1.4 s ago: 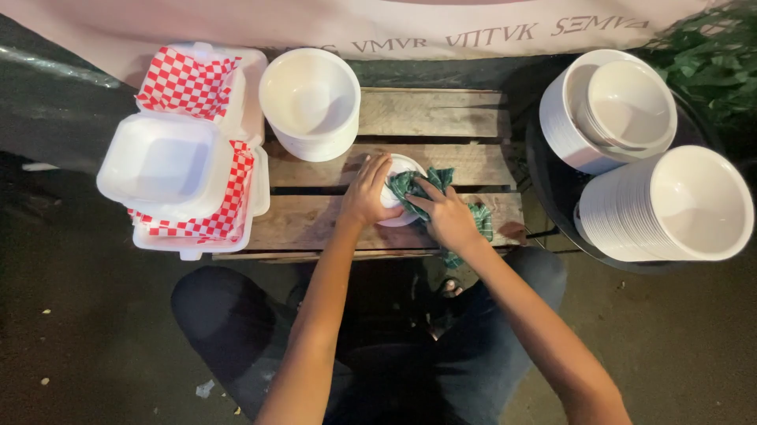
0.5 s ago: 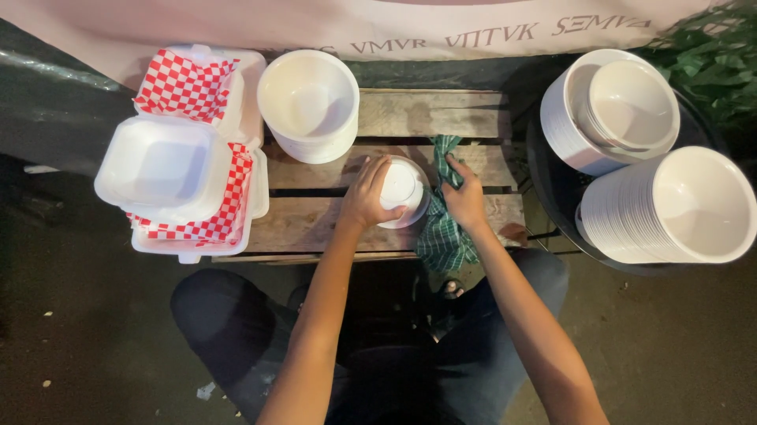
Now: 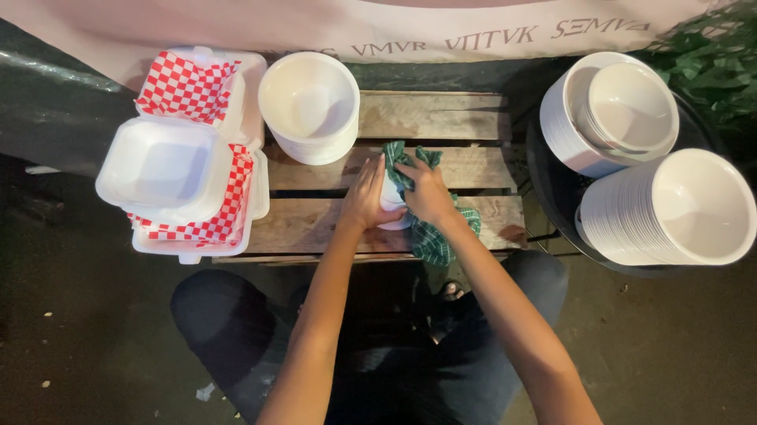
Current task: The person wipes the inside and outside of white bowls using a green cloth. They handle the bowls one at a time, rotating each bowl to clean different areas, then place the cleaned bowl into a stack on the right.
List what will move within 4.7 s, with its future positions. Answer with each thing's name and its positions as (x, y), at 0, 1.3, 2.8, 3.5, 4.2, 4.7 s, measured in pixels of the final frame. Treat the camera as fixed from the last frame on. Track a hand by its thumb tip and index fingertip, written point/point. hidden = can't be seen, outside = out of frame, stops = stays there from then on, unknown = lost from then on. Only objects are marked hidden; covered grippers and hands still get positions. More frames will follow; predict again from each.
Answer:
green checked cloth: (428, 207) (448, 212) (430, 201) (438, 209) (445, 222) (436, 212)
right hand: (410, 190)/(395, 162) (440, 224)/(417, 205) (404, 210)/(383, 198) (427, 220)/(406, 201) (448, 212)/(443, 187) (428, 181)/(424, 155)

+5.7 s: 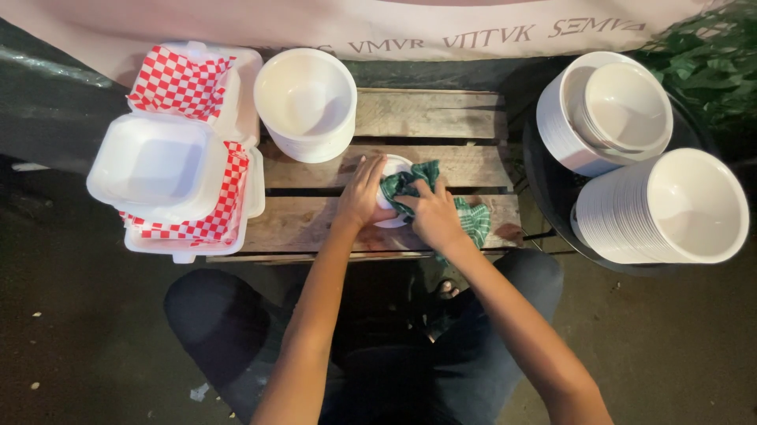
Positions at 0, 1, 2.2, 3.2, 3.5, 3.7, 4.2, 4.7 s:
green checked cloth: (435, 198) (449, 224) (432, 193) (443, 212) (440, 210) (436, 200) stops
right hand: (422, 215)/(411, 204) (438, 221)/(428, 198) (400, 203)/(380, 189) (429, 220)/(416, 198) (436, 192)/(428, 167) (417, 190)/(406, 157) (402, 204)/(381, 195) (421, 209)/(398, 202)

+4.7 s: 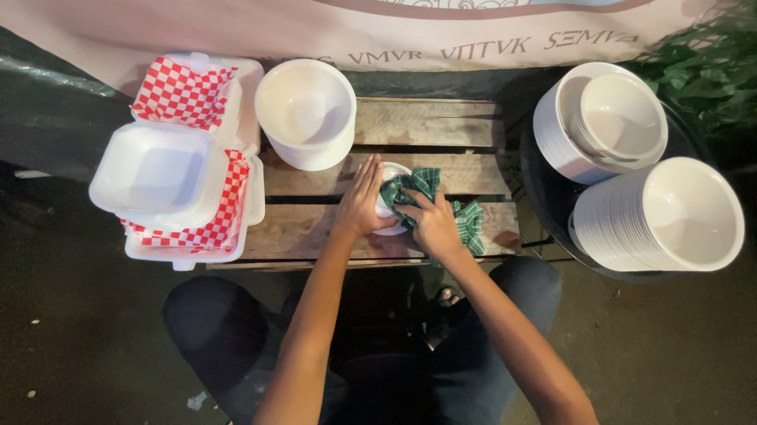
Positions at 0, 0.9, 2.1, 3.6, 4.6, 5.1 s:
right hand: (421, 218)/(398, 212) (433, 228)/(414, 215) (397, 203)/(380, 196) (442, 214)/(430, 187) (405, 216)/(388, 203) (425, 223)/(405, 211)

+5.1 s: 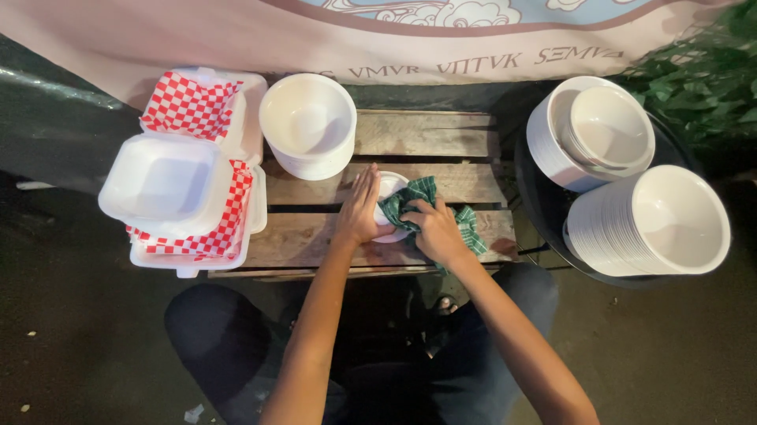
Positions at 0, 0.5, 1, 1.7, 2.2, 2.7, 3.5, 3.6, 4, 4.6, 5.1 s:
green checked cloth: (431, 213) (458, 218) (458, 220) (450, 223) stops
small white bowl: (388, 207) (389, 206) (388, 205) (381, 190) (395, 195) (395, 195) (335, 112) (326, 107) (308, 106) (300, 103) (298, 117)
left hand: (398, 225)/(379, 171) (403, 223)/(381, 173) (402, 223)/(384, 175) (352, 177)/(364, 178) (356, 186)/(367, 189) (361, 191)/(358, 188) (290, 132)/(280, 107) (280, 128)/(269, 102) (266, 124)/(258, 111) (272, 120)/(257, 106) (371, 187)/(367, 177)
right hand: (423, 233)/(404, 222) (458, 218)/(444, 197) (440, 225)/(441, 198) (432, 198)/(439, 180) (425, 201)/(423, 201) (427, 204)/(427, 205) (386, 112)/(384, 111) (376, 109)/(376, 107) (350, 108)/(354, 101) (359, 103)/(370, 99) (405, 188)/(404, 175)

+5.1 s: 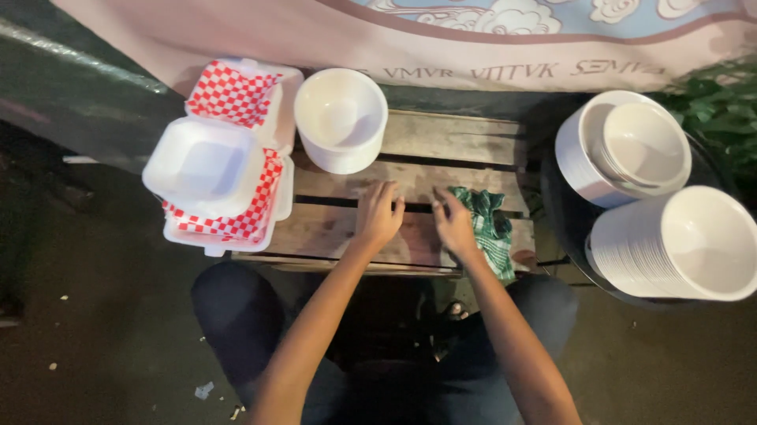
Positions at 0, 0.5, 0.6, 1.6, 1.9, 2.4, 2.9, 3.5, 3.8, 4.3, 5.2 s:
green checked cloth: (485, 229) (485, 229) (485, 229) (485, 229) (485, 229) (485, 229) (485, 229) (485, 229) (485, 229) (481, 248) (480, 248)
small white bowl: (646, 142) (646, 142) (646, 142) (644, 167) (649, 169) (679, 144) (442, 201) (417, 221) stops
left hand: (402, 196)/(398, 186) (408, 226)/(398, 202) (408, 228)/(398, 205) (405, 229)/(395, 206) (406, 229)/(395, 205) (405, 230)/(396, 204) (408, 232)/(388, 200) (410, 222)/(392, 187) (424, 253)/(416, 193) (424, 264)/(416, 204) (436, 263)/(426, 200)
right hand: (435, 201)/(435, 189) (447, 232)/(445, 218) (459, 228)/(457, 215) (616, 192)/(610, 181) (626, 191)/(618, 177) (650, 177)/(650, 158) (444, 243)/(437, 240) (414, 261)/(411, 253) (433, 257)/(431, 247) (454, 251)/(474, 222) (456, 255)/(471, 224)

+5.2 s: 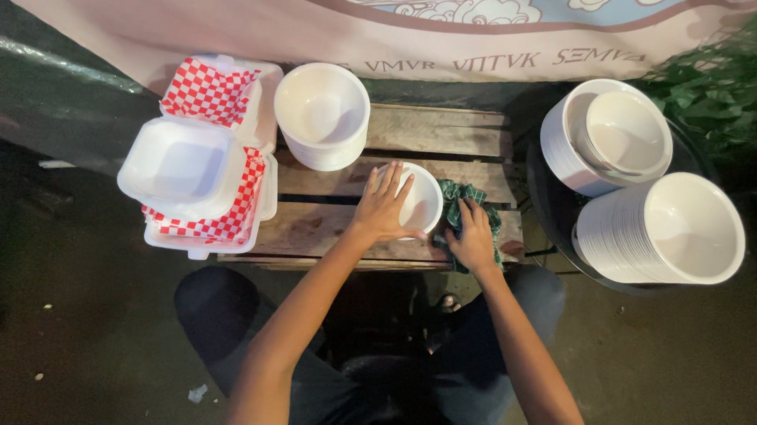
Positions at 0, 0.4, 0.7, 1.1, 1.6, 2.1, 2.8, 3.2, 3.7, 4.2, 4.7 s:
green checked cloth: (468, 220) (463, 217) (458, 189) (420, 181) (417, 184) (430, 196) (438, 217) (428, 239) (427, 241) (459, 203) (417, 184)
left hand: (427, 239)/(412, 177) (423, 240)/(403, 177) (422, 240)/(401, 176) (422, 241)/(399, 177) (419, 233)/(397, 176) (424, 240)/(398, 177) stops
right hand: (447, 231)/(459, 200) (462, 221)/(470, 196) (469, 172)/(478, 155) (412, 170)/(402, 148) (407, 167)/(411, 153) (422, 172)/(430, 168) (440, 202)/(452, 206) (434, 217)/(447, 227) (437, 213)/(446, 220) (469, 176)/(477, 171) (409, 168)/(409, 156)

